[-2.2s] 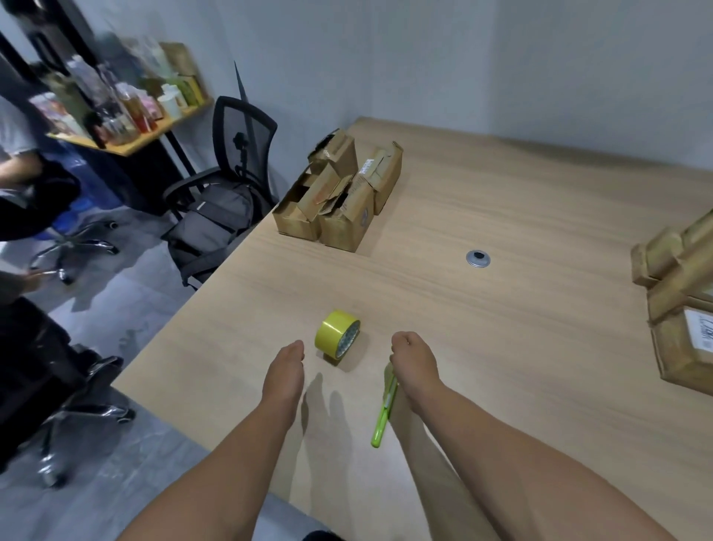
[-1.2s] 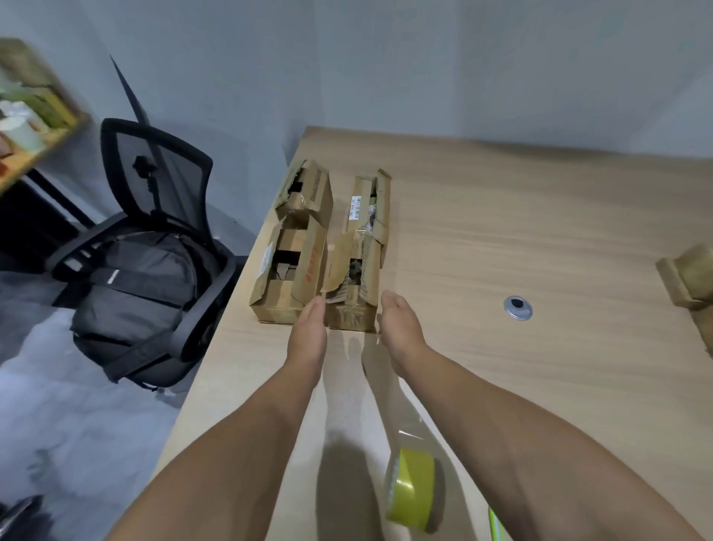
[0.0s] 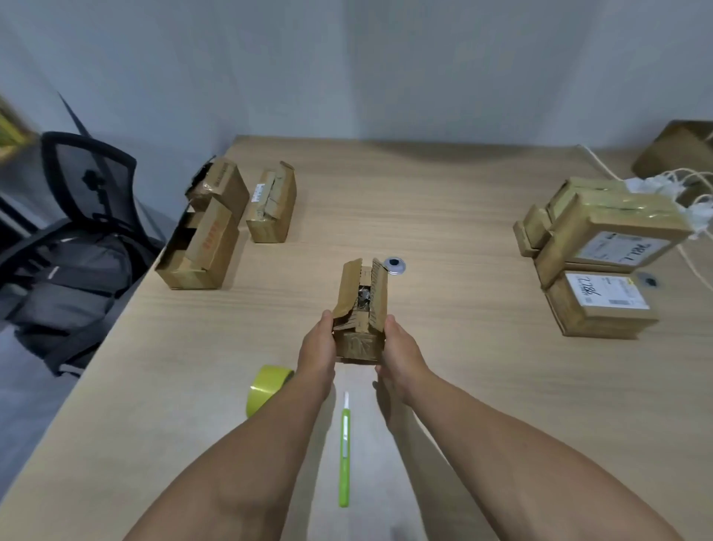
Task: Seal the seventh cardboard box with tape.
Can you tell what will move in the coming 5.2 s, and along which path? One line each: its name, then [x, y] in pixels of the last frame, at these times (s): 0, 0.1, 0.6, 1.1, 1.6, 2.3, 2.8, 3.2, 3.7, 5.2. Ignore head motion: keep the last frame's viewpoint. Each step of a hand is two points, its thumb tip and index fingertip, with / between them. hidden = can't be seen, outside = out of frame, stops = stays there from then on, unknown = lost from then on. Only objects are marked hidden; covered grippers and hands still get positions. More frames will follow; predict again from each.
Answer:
small brown cardboard box: [361, 313] [380, 325] [405, 365] [415, 364] [422, 371] [423, 382] [429, 379] stops
yellow tape roll: [269, 389] [269, 389] [269, 389] [269, 389] [269, 389] [269, 389] [269, 389] [269, 389] [269, 389] [299, 378]
left hand: [327, 312]/[346, 319] [348, 324]/[369, 333] [382, 371]/[400, 385] [375, 355]/[395, 364] [372, 363]/[390, 385] [378, 363]/[391, 364] [346, 398]/[362, 404] [261, 438]/[273, 445] [234, 382]/[236, 396] [303, 345]/[307, 346]
right hand: [386, 316]/[363, 323] [409, 327]/[386, 333] [441, 363]/[427, 356] [460, 359]/[444, 376] [462, 344]/[458, 331] [469, 375]/[476, 360] [425, 440]/[421, 449] [332, 421]/[335, 428] [296, 374]/[296, 386] [310, 341]/[302, 345]

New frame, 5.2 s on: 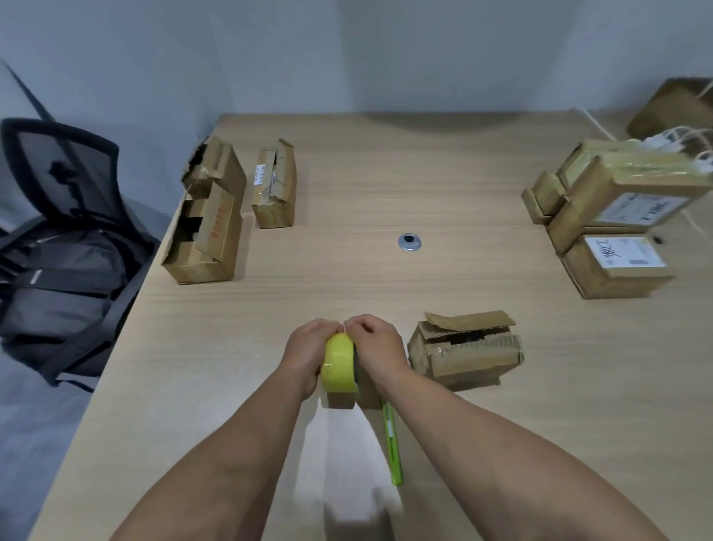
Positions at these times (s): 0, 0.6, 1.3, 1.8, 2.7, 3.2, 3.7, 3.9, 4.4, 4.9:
small brown cardboard box: [466, 351] [442, 356] [452, 358] [456, 354] [449, 368] [452, 370] [441, 373] stops
yellow tape roll: [340, 363] [392, 340] [458, 349] [465, 327] [465, 337] [463, 340] [461, 342] [465, 344] stops
left hand: [339, 329]/[344, 330] [405, 294]/[411, 307] [498, 324]/[491, 332] [507, 317]/[496, 323] [506, 325]/[490, 325] [500, 325]/[484, 323] [502, 324]/[482, 325] [502, 325]/[482, 327] [497, 324]/[498, 328] [496, 322]/[487, 323]
right hand: [348, 325]/[339, 329] [492, 320]/[467, 301] [489, 342]/[490, 326] [529, 343]/[526, 313] [528, 333]/[507, 328] [529, 313]/[507, 328] [500, 324]/[505, 335] [501, 316]/[513, 319] [508, 312]/[496, 319] [500, 306]/[507, 311]

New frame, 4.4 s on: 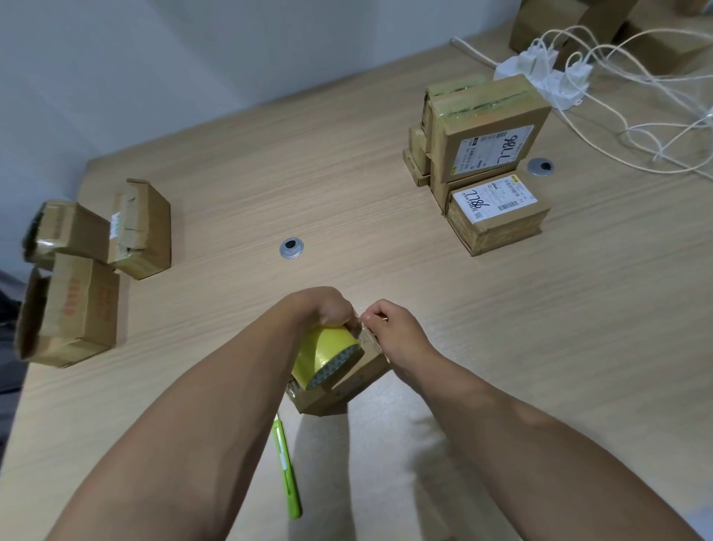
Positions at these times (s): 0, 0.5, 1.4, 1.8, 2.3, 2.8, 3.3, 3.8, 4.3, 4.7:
small brown cardboard box: [348, 374] [346, 376] [333, 378] [330, 367] [327, 385] [330, 369] [322, 366] [322, 366] [334, 362] [340, 360]
yellow tape roll: [328, 356] [328, 356] [312, 357] [282, 378] [291, 375] [278, 369] [256, 389] [267, 393] [265, 385] [271, 362]
left hand: [354, 328]/[346, 336] [355, 324]/[341, 330] [313, 336]/[295, 364] [298, 344]/[273, 370] [311, 337]/[288, 366] [290, 342]/[267, 366] [277, 358]/[250, 381] [283, 365]/[260, 390] [266, 360]/[267, 378] [265, 339]/[258, 362]
right hand: [362, 311]/[358, 320] [361, 304]/[368, 307] [360, 313]/[349, 318] [361, 315]/[349, 319] [327, 324]/[330, 328] [340, 319]/[345, 322] [340, 317]/[344, 322] [341, 317]/[344, 322] [363, 310]/[356, 319] [379, 314]/[366, 325]

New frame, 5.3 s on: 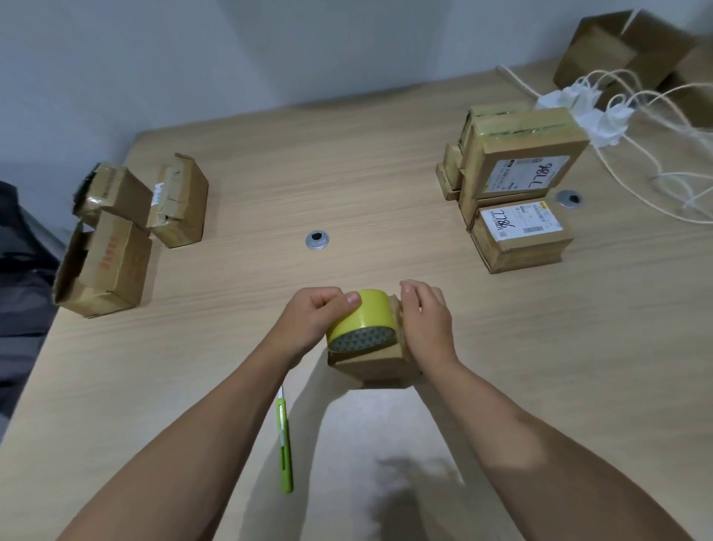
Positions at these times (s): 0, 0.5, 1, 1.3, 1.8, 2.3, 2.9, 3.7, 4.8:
small brown cardboard box: [377, 359] [388, 363] [391, 349] [387, 345] [378, 342] [379, 341] [359, 343] [346, 387] [350, 363]
yellow tape roll: [362, 322] [390, 323] [356, 322] [340, 322] [307, 338] [316, 348] [295, 345] [351, 346] [323, 341]
left hand: [359, 295]/[338, 322] [388, 304]/[362, 328] [365, 303]/[341, 323] [357, 303]/[335, 322] [333, 315]/[307, 331] [335, 326]/[313, 344] [298, 320]/[306, 327] [357, 314]/[341, 338] [338, 320]/[312, 339]
right hand: [408, 286]/[395, 284] [406, 306]/[398, 304] [406, 292]/[411, 314] [405, 291]/[406, 313] [402, 290]/[403, 314] [400, 292]/[405, 314] [390, 296]/[383, 316] [384, 310]/[369, 313] [371, 313]/[364, 329]

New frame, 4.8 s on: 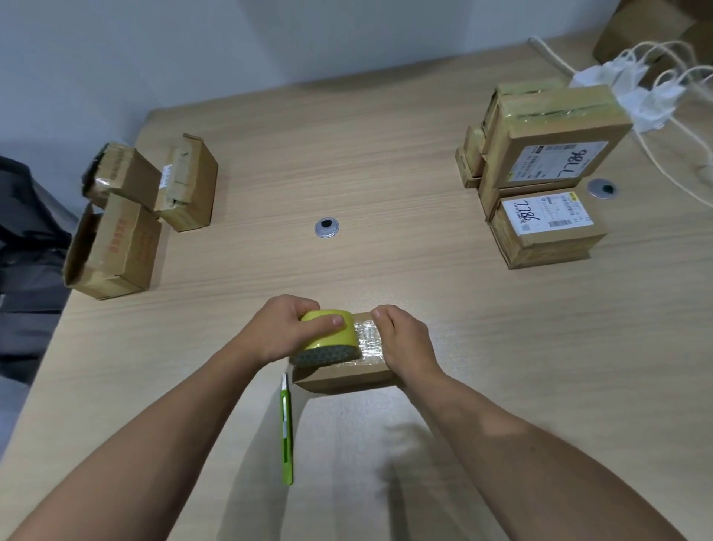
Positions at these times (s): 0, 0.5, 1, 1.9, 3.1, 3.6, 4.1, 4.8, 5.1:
small brown cardboard box: [354, 359] [340, 360] [327, 376] [324, 355] [362, 357] [368, 355] [370, 350] stops
yellow tape roll: [325, 339] [292, 346] [299, 345] [252, 361] [307, 362] [320, 365] [316, 357] stops
green utility knife: [286, 431] [286, 431] [286, 431] [286, 431] [286, 431] [286, 431] [286, 431] [254, 391] [253, 369]
left hand: [341, 318]/[314, 336] [318, 328]/[284, 343] [302, 322]/[285, 346] [282, 332]/[248, 352] [312, 336]/[285, 364] [328, 343]/[305, 368] [287, 327]/[303, 341] [265, 358]/[260, 363] [293, 335]/[305, 323]
right hand: [378, 309]/[371, 325] [359, 308]/[353, 294] [344, 313]/[339, 317] [351, 320]/[341, 320] [365, 304]/[380, 321] [372, 303]/[386, 324] [382, 296]/[392, 320] stops

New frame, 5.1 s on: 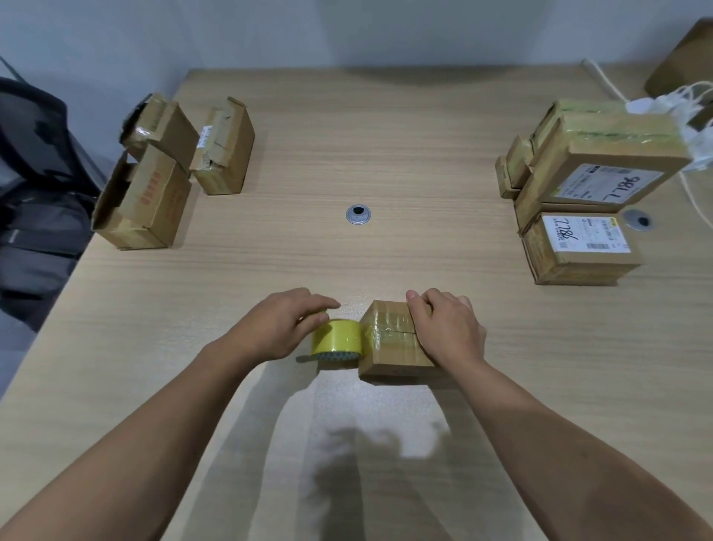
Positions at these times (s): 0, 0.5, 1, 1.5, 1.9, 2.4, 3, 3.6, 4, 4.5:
small brown cardboard box: [394, 339] [396, 339] [398, 339] [398, 339] [396, 339] [396, 340] [395, 341] [394, 347] [418, 345] [418, 345]
yellow tape roll: [336, 340] [336, 340] [336, 340] [336, 340] [336, 340] [336, 340] [331, 356] [301, 354] [301, 350] [294, 359]
green utility knife: [281, 339] [289, 299] [303, 279] [295, 265] [293, 347] [284, 401] stops
left hand: [326, 312]/[335, 304] [336, 326]/[342, 318] [359, 321]/[356, 313] [358, 293]/[350, 285] [291, 347]/[287, 346] [336, 306]/[341, 293] [340, 328]/[345, 330] [306, 324]/[310, 328] [306, 310]/[312, 317] [281, 337]/[290, 310]
right hand: [415, 289]/[419, 314] [414, 289]/[419, 314] [414, 288]/[419, 314] [413, 291]/[418, 314] [410, 291]/[417, 315] [412, 290]/[417, 314] [407, 292]/[415, 317] [405, 294]/[409, 304] [318, 312]/[322, 295] [307, 311]/[305, 323]

